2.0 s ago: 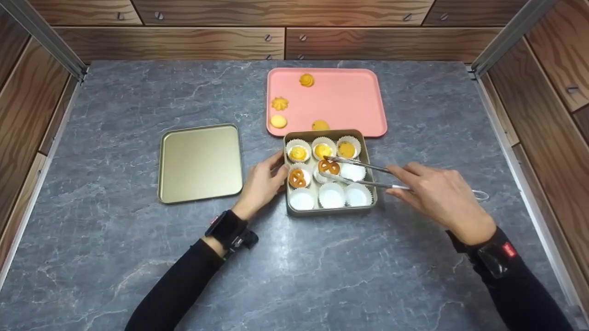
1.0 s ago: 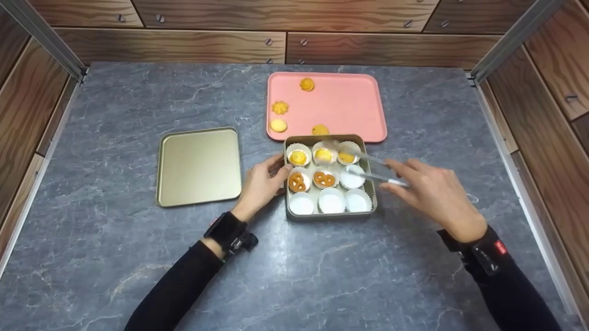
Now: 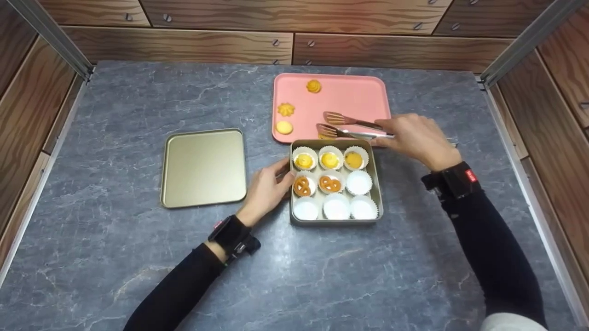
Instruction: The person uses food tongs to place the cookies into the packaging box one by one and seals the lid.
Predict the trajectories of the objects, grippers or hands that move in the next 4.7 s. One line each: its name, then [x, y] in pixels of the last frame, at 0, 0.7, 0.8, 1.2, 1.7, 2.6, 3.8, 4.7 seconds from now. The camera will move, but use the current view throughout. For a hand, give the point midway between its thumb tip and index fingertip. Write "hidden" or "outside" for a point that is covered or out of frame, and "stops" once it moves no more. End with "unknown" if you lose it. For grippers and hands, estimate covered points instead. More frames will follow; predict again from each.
metal food tongs: [379, 131] [383, 131] [383, 130] [383, 133] [386, 137] [407, 144] [422, 178] [421, 186]
round speckled cookie: [327, 133] [334, 123] [335, 122] [335, 120] [338, 119] [354, 119] [359, 161] [357, 177]
right hand: [379, 143] [386, 142] [386, 143] [385, 144] [387, 143] [409, 151] [427, 186] [418, 194]

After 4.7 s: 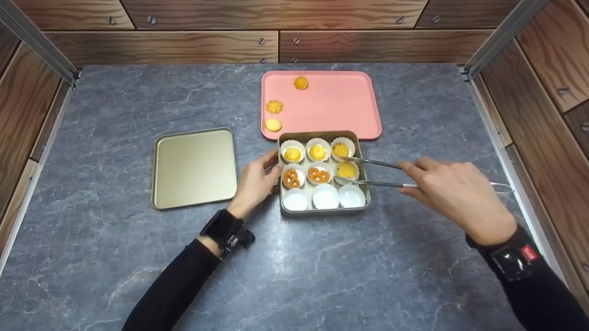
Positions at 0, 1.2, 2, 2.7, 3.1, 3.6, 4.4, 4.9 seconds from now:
metal food tongs: [408, 176] [390, 140] [357, 105] [342, 98] [337, 95] [334, 95] [349, 99] [362, 115]
golden swirl cookie: [301, 83] [301, 83] [301, 83] [301, 83] [301, 82] [303, 81] [313, 84] [315, 94]
right hand: [405, 183] [396, 148] [367, 121] [350, 114] [344, 112] [341, 112] [357, 119] [370, 133]

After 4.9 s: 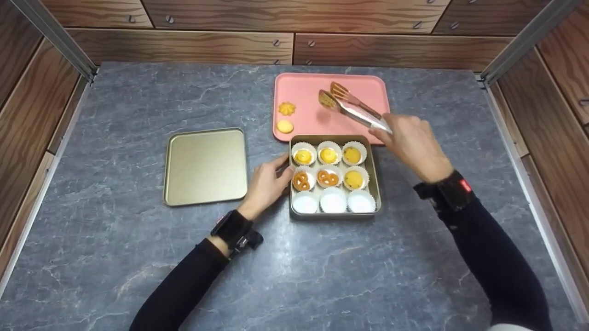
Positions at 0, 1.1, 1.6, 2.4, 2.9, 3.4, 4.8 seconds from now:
metal food tongs: [375, 120] [381, 176] [376, 193] [373, 197] [375, 198] [374, 197] [339, 119]
golden swirl cookie: [329, 97] [316, 157] [306, 189] [303, 200] [305, 202] stops
right hand: [383, 138] [388, 187] [381, 201] [377, 204] [379, 205] [380, 202] [348, 134]

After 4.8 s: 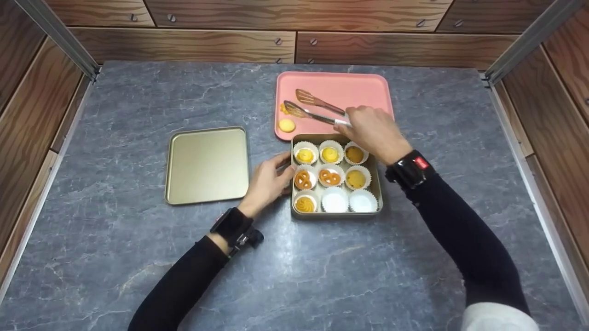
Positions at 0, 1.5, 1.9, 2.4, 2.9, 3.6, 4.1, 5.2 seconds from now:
metal food tongs: [341, 118] [345, 115] [352, 116] [363, 125] [374, 139] [392, 157] [402, 168] [408, 192]
flower-shaped cookie: [287, 108] [304, 104] [308, 105] [311, 108] [318, 117] [330, 134] [334, 148] [334, 195]
right hand: [350, 133] [353, 131] [358, 132] [369, 141] [382, 154] [396, 169] [405, 178] [410, 201]

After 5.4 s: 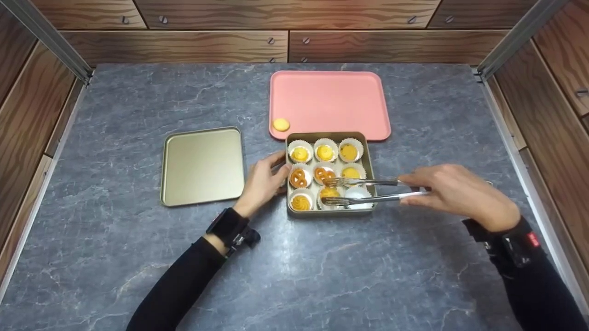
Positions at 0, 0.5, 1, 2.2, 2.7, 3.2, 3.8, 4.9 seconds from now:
metal food tongs: [402, 188] [400, 190] [393, 174] [343, 123] [333, 122] [333, 121] [336, 122] [381, 134]
smooth pale yellow cookie: [281, 124] [281, 124] [281, 124] [281, 124] [281, 124] [284, 121] [287, 119] [319, 118]
right hand: [405, 197] [401, 199] [396, 182] [351, 139] [340, 137] [343, 136] [344, 137] [384, 148]

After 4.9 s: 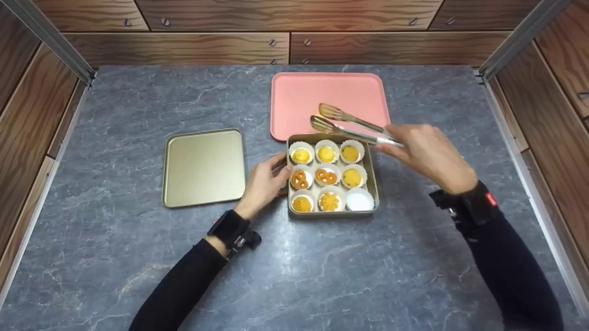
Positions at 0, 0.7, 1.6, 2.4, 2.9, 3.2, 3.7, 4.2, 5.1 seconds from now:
metal food tongs: [382, 135] [409, 162] [426, 184] [433, 192] [426, 194] [426, 192] [423, 190] [423, 182] [438, 160]
smooth pale yellow cookie: [320, 120] [340, 145] [350, 175] [355, 187] [350, 197] stops
right hand: [385, 150] [409, 173] [428, 192] [433, 201] [427, 203] [427, 202] [421, 199] [421, 192] [441, 166]

